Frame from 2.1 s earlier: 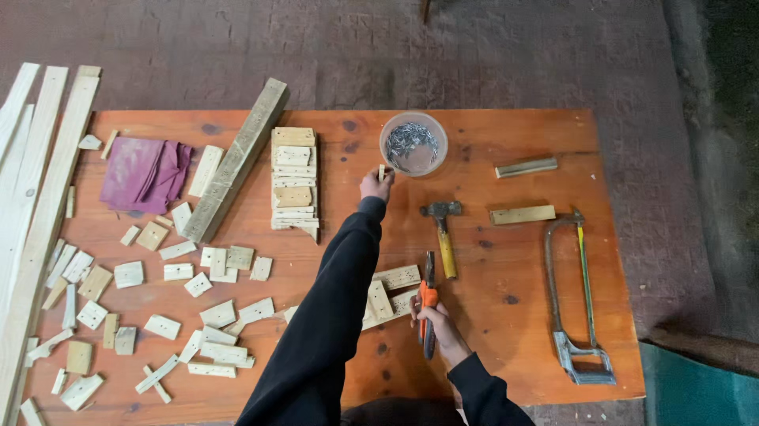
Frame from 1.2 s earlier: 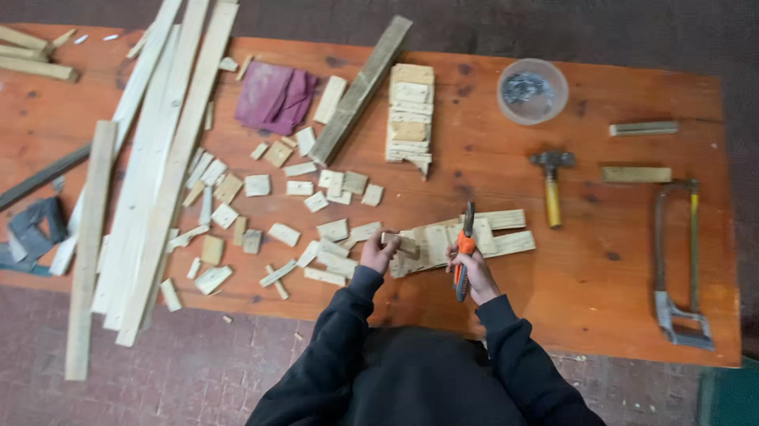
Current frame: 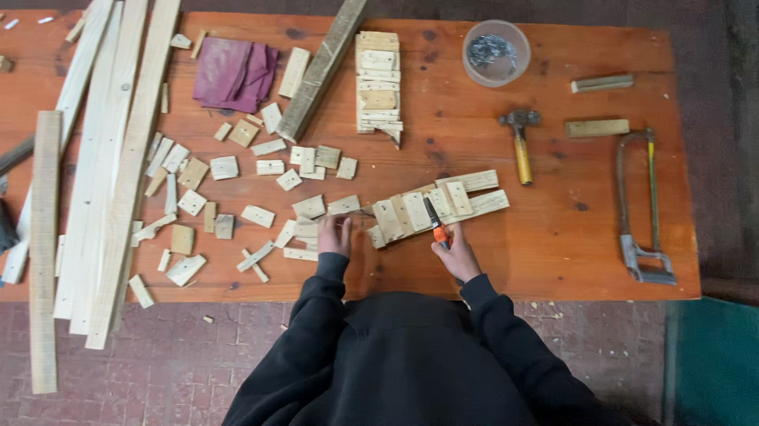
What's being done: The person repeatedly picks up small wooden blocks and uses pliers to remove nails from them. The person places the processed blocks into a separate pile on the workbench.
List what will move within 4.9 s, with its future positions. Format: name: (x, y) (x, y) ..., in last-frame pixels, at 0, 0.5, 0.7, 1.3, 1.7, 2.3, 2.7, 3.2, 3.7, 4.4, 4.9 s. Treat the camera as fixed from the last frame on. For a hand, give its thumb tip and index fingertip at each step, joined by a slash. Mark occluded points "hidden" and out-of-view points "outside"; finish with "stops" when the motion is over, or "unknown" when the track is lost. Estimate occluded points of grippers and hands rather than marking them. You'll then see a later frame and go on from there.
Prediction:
orange-handled pliers: (440, 232) (478, 214) (475, 204) (471, 201) (468, 200) (470, 199) (471, 200) (475, 197) (471, 183) (468, 202) (451, 200)
small metal nail: hidden hidden hidden hidden hidden hidden hidden hidden hidden (446, 177) (418, 176)
left hand: (348, 216)/(343, 217) (442, 220)/(437, 211) (457, 225)/(451, 204) (470, 230)/(461, 197) (468, 233)/(460, 197) (461, 237)/(460, 197) (460, 235)/(457, 198) (462, 240)/(459, 199) (464, 239)/(459, 200) (448, 182)/(445, 176) (418, 178)/(417, 180)
right hand: (434, 246)/(446, 232) (474, 231)/(480, 217) (472, 225)/(476, 211) (472, 223)/(474, 209) (472, 227)/(472, 204) (470, 223)/(473, 203) (471, 222)/(474, 207) (484, 220)/(480, 204) (471, 208)/(474, 189) (466, 222)/(461, 198) (444, 214)/(441, 201)

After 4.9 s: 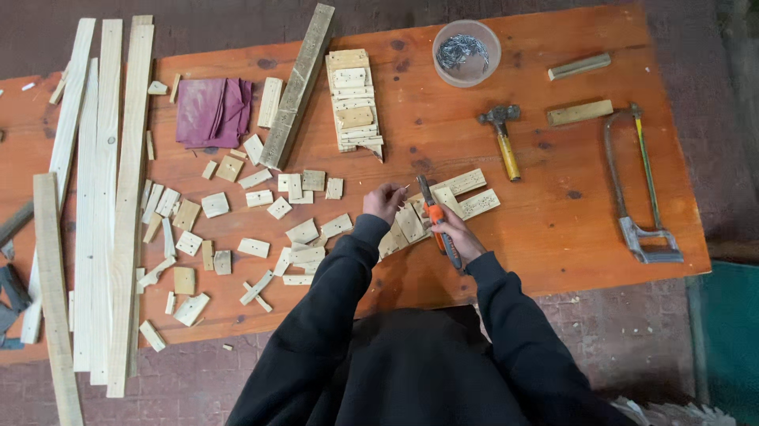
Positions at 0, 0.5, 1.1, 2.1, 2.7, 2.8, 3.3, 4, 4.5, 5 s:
orange-handled pliers: (434, 213) (467, 161) (501, 149) (503, 165) (485, 150) (481, 144) (475, 140) (481, 154) (484, 176) (474, 215)
short speckled wooden plank: (461, 183) (461, 183) (461, 183) (467, 178) (427, 138) (421, 126) (420, 79) (426, 78) stops
small metal nail: (404, 188) (430, 134) (457, 67) hidden hidden hidden hidden hidden hidden hidden
left hand: (404, 191)/(404, 192) (434, 134)/(431, 136) (455, 75)/(452, 75) (470, 193)/(463, 169) (435, 150)/(420, 143) (431, 136)/(414, 130) (430, 85)/(412, 80) (433, 83)/(412, 75) (427, 182)/(419, 179) (448, 209)/(438, 179)
right hand: (429, 229)/(425, 215) (464, 172)/(462, 158) (498, 156)/(494, 143) (498, 174)/(496, 161) (482, 160)/(479, 156) (478, 155)/(477, 152) (472, 150)/(469, 137) (477, 161)/(474, 151) (479, 188)/(479, 174) (467, 234)/(472, 219)

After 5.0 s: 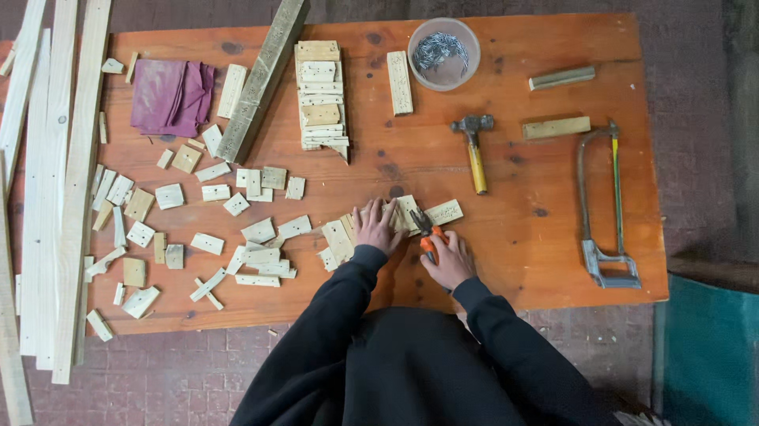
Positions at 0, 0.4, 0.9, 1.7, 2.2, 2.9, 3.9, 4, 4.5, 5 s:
orange-handled pliers: (431, 238) (425, 237) (424, 236) (424, 234) (428, 229) (440, 209) (464, 178) (464, 179) (452, 196) (452, 190)
nailed stack of wooden slats: (382, 228) (380, 230) (383, 229) (383, 228) (384, 228) (398, 228) stops
small metal nail: hidden hidden hidden hidden hidden (413, 180) (432, 68) (426, 72) hidden hidden
left hand: (405, 230)/(396, 199) (407, 230)/(396, 198) (408, 230)/(396, 198) (411, 230)/(397, 197) (409, 229)/(398, 196) (417, 181)/(414, 182) (427, 80)/(426, 76) (424, 84)/(422, 79) (412, 189)/(405, 178) (418, 188)/(412, 188)
right hand: (421, 258)/(429, 241) (418, 261)/(427, 242) (419, 257)/(425, 240) (424, 257)/(430, 240) (425, 247)/(431, 235) (436, 225)/(432, 213) (458, 188)/(452, 177) (458, 188)/(452, 177) (445, 204)/(439, 195) (447, 199)/(443, 188)

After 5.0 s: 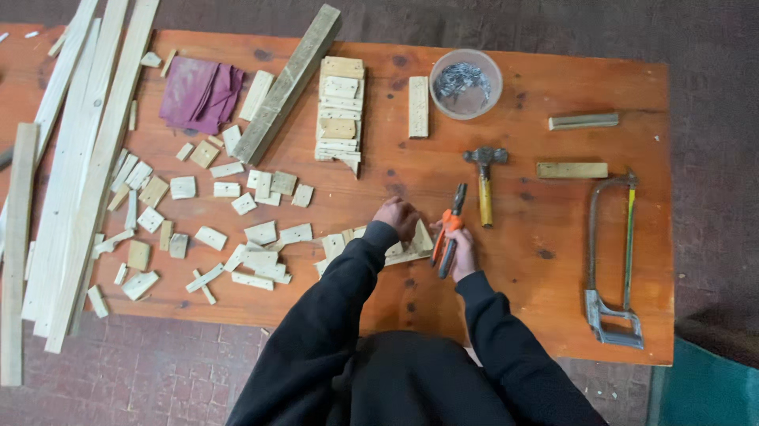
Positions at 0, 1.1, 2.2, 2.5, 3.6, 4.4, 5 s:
orange-handled pliers: (451, 224) (336, 270) (375, 283) (389, 258) (388, 248) (394, 224) (359, 256)
nailed stack of wooden slats: (391, 251) (391, 251) (376, 245) (379, 244) (376, 246) (378, 241) (387, 252)
small wooden block: (419, 237) (264, 247) (254, 243) stops
small metal nail: hidden hidden hidden hidden hidden (377, 185) (348, 226)
left hand: (419, 216)/(413, 215) (252, 239)/(253, 238) (330, 264)/(333, 257) (370, 276)/(367, 249) (383, 285)/(382, 249) (382, 275)/(382, 247) (355, 230)/(355, 229)
right hand: (444, 232)/(442, 221) (331, 282)/(330, 266) (361, 301)/(377, 289) (377, 279)/(391, 262) (384, 268)/(393, 256) (385, 242)/(395, 224) (349, 270)/(353, 259)

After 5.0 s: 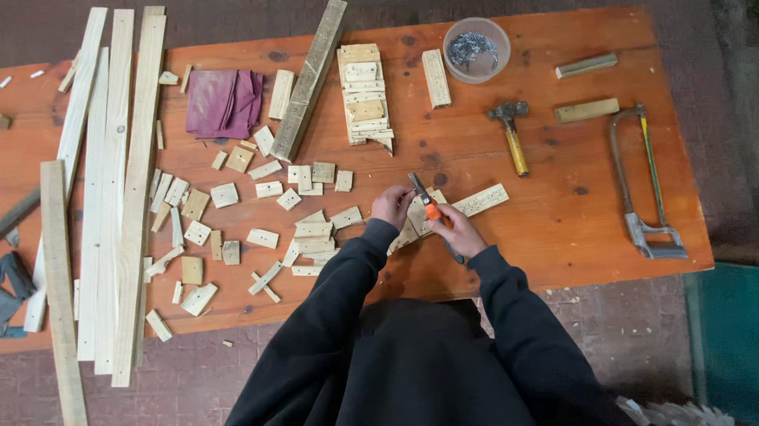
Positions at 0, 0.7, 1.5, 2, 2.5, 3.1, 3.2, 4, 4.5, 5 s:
orange-handled pliers: (432, 211) (480, 165) (502, 153) (471, 209) (456, 230) (454, 230) (453, 229) (459, 209) (466, 203) (488, 169)
small metal nail: (412, 188) (445, 136) (463, 77) hidden hidden hidden hidden hidden hidden hidden
small metal nail: hidden hidden hidden hidden hidden hidden hidden (445, 173) (443, 179) (453, 142)
left hand: (415, 193)/(413, 193) (446, 138)/(445, 139) (458, 78)/(457, 75) (421, 188)/(422, 186) (440, 238)/(437, 213) (443, 246)/(438, 214) (444, 247)/(439, 215) (439, 226)/(436, 209) (449, 184)/(446, 185) (454, 141)/(449, 144)
right hand: (426, 224)/(426, 216) (478, 173)/(473, 165) (495, 160)/(492, 154) (464, 223)/(469, 206) (453, 253)/(459, 233) (453, 249)/(456, 235) (452, 249)/(456, 235) (456, 230)/(457, 211) (462, 215)/(461, 206) (488, 178)/(483, 174)

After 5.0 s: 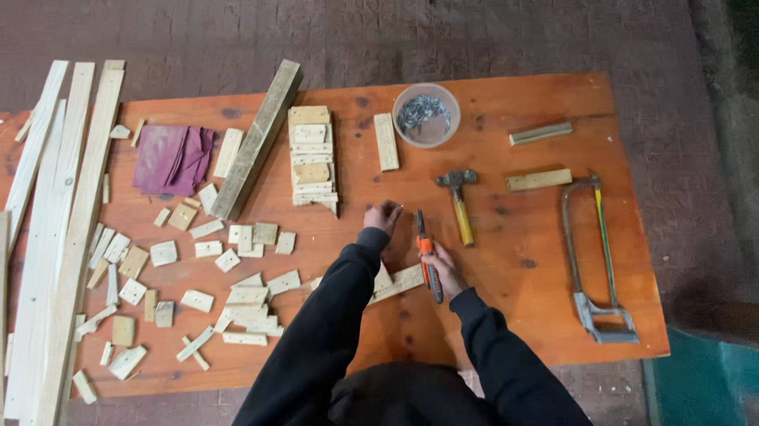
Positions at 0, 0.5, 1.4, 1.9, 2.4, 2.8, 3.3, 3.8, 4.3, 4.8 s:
orange-handled pliers: (425, 246) (442, 243) (423, 258) (412, 259) (376, 268) (342, 293) (352, 310) (370, 306) (363, 287) (361, 286)
nailed stack of wooden slats: (383, 283) (383, 283) (383, 283) (383, 283) (383, 283) (383, 283) (383, 283) (383, 283) (369, 276) (369, 276)
small wooden block: (382, 277) (382, 274) (383, 268) (384, 270) (351, 283) (275, 296) (249, 293) (239, 294) stops
small metal nail: (401, 207) (417, 143) hidden hidden hidden hidden hidden hidden hidden hidden
left hand: (401, 207)/(397, 208) (418, 148)/(412, 148) (383, 239)/(381, 238) (381, 259)/(381, 253) (345, 271)/(345, 270) (271, 283)/(272, 280) (243, 281)/(242, 277) (321, 298)/(321, 293) (356, 321)/(346, 291) (366, 328)/(349, 288)
right hand: (422, 257)/(421, 249) (440, 253)/(436, 239) (425, 267)/(420, 263) (415, 270)/(412, 271) (379, 278)/(376, 278) (347, 301)/(344, 299) (353, 316)/(350, 314) (356, 322)/(368, 300) (358, 314)/(367, 293) (361, 311)/(367, 292)

